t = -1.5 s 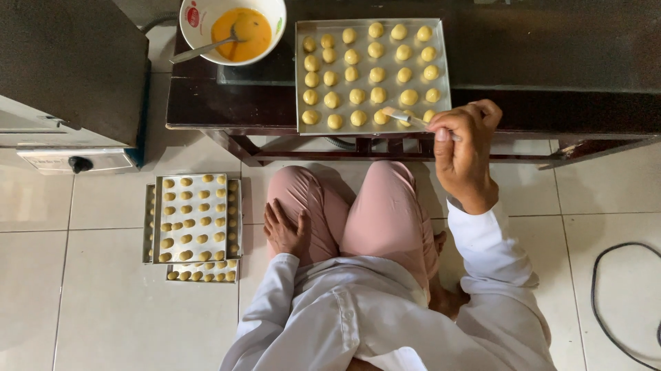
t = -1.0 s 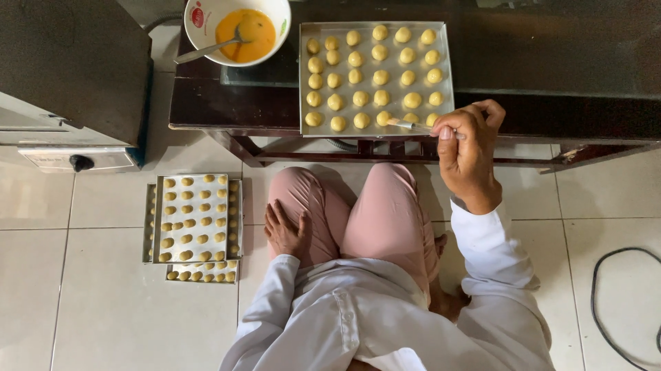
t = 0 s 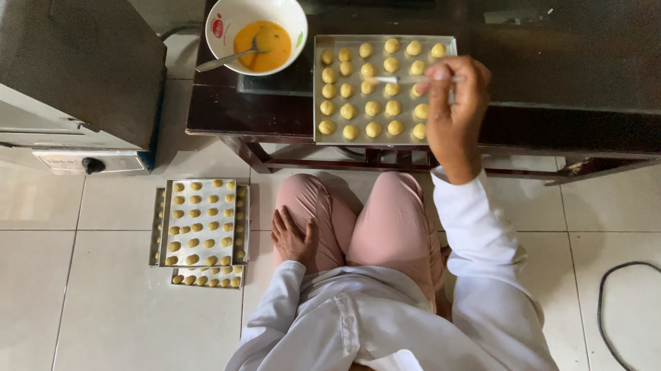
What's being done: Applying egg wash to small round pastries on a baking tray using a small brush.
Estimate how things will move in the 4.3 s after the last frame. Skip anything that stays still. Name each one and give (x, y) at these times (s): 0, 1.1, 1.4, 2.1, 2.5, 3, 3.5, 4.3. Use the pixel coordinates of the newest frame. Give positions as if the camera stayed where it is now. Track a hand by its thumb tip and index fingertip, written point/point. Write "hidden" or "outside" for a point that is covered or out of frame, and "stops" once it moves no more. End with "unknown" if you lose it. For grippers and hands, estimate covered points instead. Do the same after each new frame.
small pastry brush: (409, 79) (337, 22) (381, 12) (446, 49) (445, 51) (448, 45) (449, 49) (452, 59)
right hand: (437, 71)/(438, 67) outside/(357, 0) outside (451, 47)/(449, 46) (452, 49)/(448, 52) (464, 43)/(455, 46) (467, 43)/(459, 47) (475, 57)/(466, 56)

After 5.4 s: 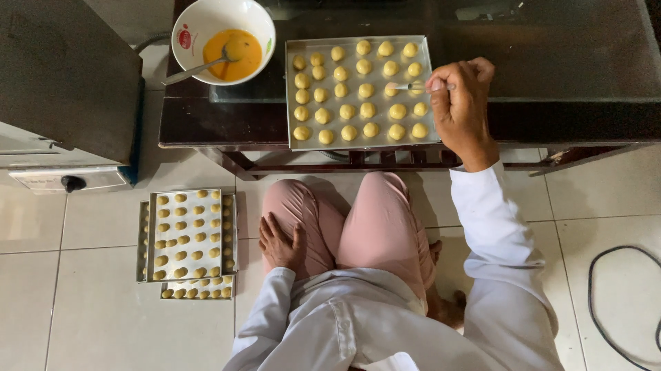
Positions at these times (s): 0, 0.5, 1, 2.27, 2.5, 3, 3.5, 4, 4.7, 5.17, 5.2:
small pastry brush: (420, 87) (435, 116) (433, 118) (443, 131) (429, 96) (265, 46) (298, 22) (375, 4) (446, 47) stops
left hand: (299, 227)/(268, 215) (302, 227)/(274, 212) (301, 227)/(272, 214) (262, 229)/(260, 228) (292, 213)/(268, 205) stops
right hand: (434, 80)/(429, 86) (454, 111)/(447, 119) (450, 114)/(444, 121) (462, 121)/(454, 129) (456, 83)/(446, 91) (258, 37)/(265, 39) outside outside (453, 50)/(453, 46) (453, 42)/(450, 45) (454, 42)/(451, 46)

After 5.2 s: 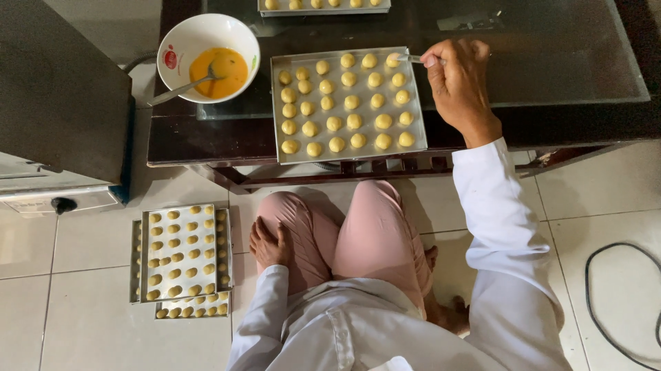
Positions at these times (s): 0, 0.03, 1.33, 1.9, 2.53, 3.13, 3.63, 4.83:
small pastry brush: (424, 60) (425, 59) (435, 81) (438, 99) (449, 122) (451, 129) (450, 149) (486, 121)
metal baking tray of round pastries: (347, 105) (347, 105) (347, 105) (347, 105) (347, 105) (347, 105) (347, 105) (384, 109)
left hand: (282, 228)/(259, 220) (282, 229)/(259, 220) (280, 227)/(259, 220) (233, 256)/(238, 253) (232, 276)/(237, 268) (232, 289)/(244, 286) (241, 214)/(242, 204) (187, 307)/(191, 305)
right hand: (431, 55)/(429, 58) (431, 55)/(429, 59) (453, 79)/(446, 78) (459, 97)/(450, 98) (470, 122)/(461, 128) (473, 130)/(460, 134) (478, 153)/(463, 157) (460, 150)/(475, 154)

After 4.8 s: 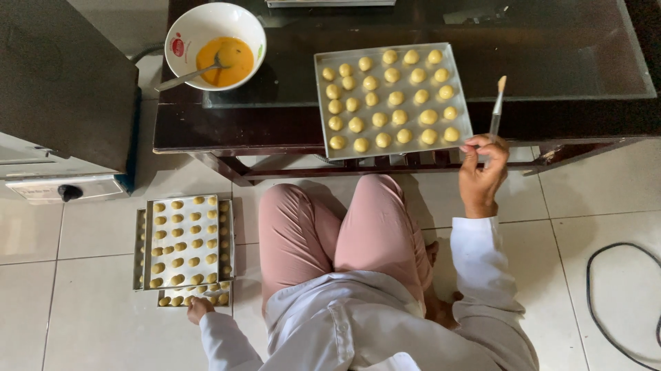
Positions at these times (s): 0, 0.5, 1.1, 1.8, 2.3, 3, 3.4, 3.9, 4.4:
small pastry brush: (496, 115) (580, 115) (486, 72) outside outside outside stops
metal baking tray of round pastries: (393, 101) (473, 73) (477, 55) outside outside outside outside outside outside
left hand: (189, 296)/(193, 295) (201, 294)/(193, 302) (199, 294)/(192, 299) (201, 302)/(192, 307) (205, 305)/(191, 309) (203, 307)/(185, 295) (200, 308)/(184, 299) (191, 299)/(191, 305) (194, 279)/(194, 287)
right hand: (468, 145)/(483, 149) (530, 134)/(553, 135) (462, 100)/(473, 95) (442, 26)/(438, 32) (498, 21)/(519, 18) (472, 18)/outside (464, 17)/outside (460, 20)/(475, 2) (463, 21)/(477, 3)

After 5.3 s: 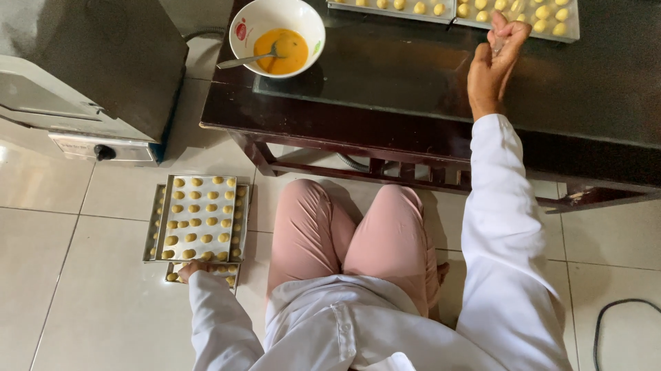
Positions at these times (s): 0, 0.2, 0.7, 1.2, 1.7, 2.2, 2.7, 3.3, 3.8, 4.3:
small pastry brush: (509, 25) (499, 22) (493, 25) (492, 25) (494, 26) (496, 28) (496, 29) (471, 69) (455, 133) (472, 171)
metal baking tray of round pastries: (197, 218) (197, 219) (198, 218) (200, 218) (201, 220) (201, 221) (195, 215) (217, 221) (243, 227) (353, 157)
left hand: (196, 257)/(198, 257) (184, 254)/(186, 266) (192, 254)/(190, 250) (192, 255)/(172, 261) (173, 248)/(173, 251) (171, 242)/(164, 245) (164, 241)/(150, 236) (140, 197)/(142, 195) (179, 185)/(186, 185) (294, 104)/(298, 102)
right hand: (486, 52)/(499, 34) (479, 54)/(491, 35) (470, 58)/(482, 42) (472, 59)/(481, 46) (473, 68)/(482, 50) (477, 64)/(485, 51) (478, 63)/(485, 52) (460, 99)/(468, 100) (450, 170)/(454, 173) (435, 216)/(464, 210)

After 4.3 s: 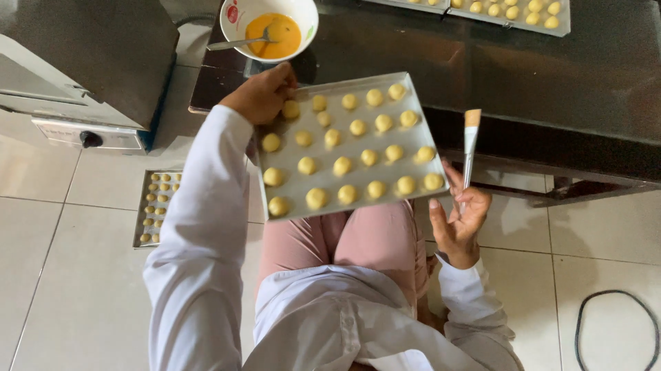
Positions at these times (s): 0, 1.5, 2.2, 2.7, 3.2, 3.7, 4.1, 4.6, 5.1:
small pastry brush: (468, 160) (374, 14) (315, 29) (324, 24) (368, 31) (367, 47) (368, 51) (368, 52) (367, 76)
metal baking tray of round pastries: (349, 146) (383, 93) (394, 92) stops
left hand: (288, 92)/(293, 90) (342, 141)/(318, 99) (337, 139)/(323, 123) (339, 143)/(324, 125) (341, 144)/(321, 122) (336, 142)/(322, 126) stops
right hand: (431, 204)/(459, 199) (406, 28)/(377, 18) (327, 18)/(325, 11) (338, 5)/(336, 8) (391, 16)/(386, 17) (376, 58)/(375, 51) (377, 56)/(373, 53) (376, 60)/(373, 55) (382, 77)/(375, 77)

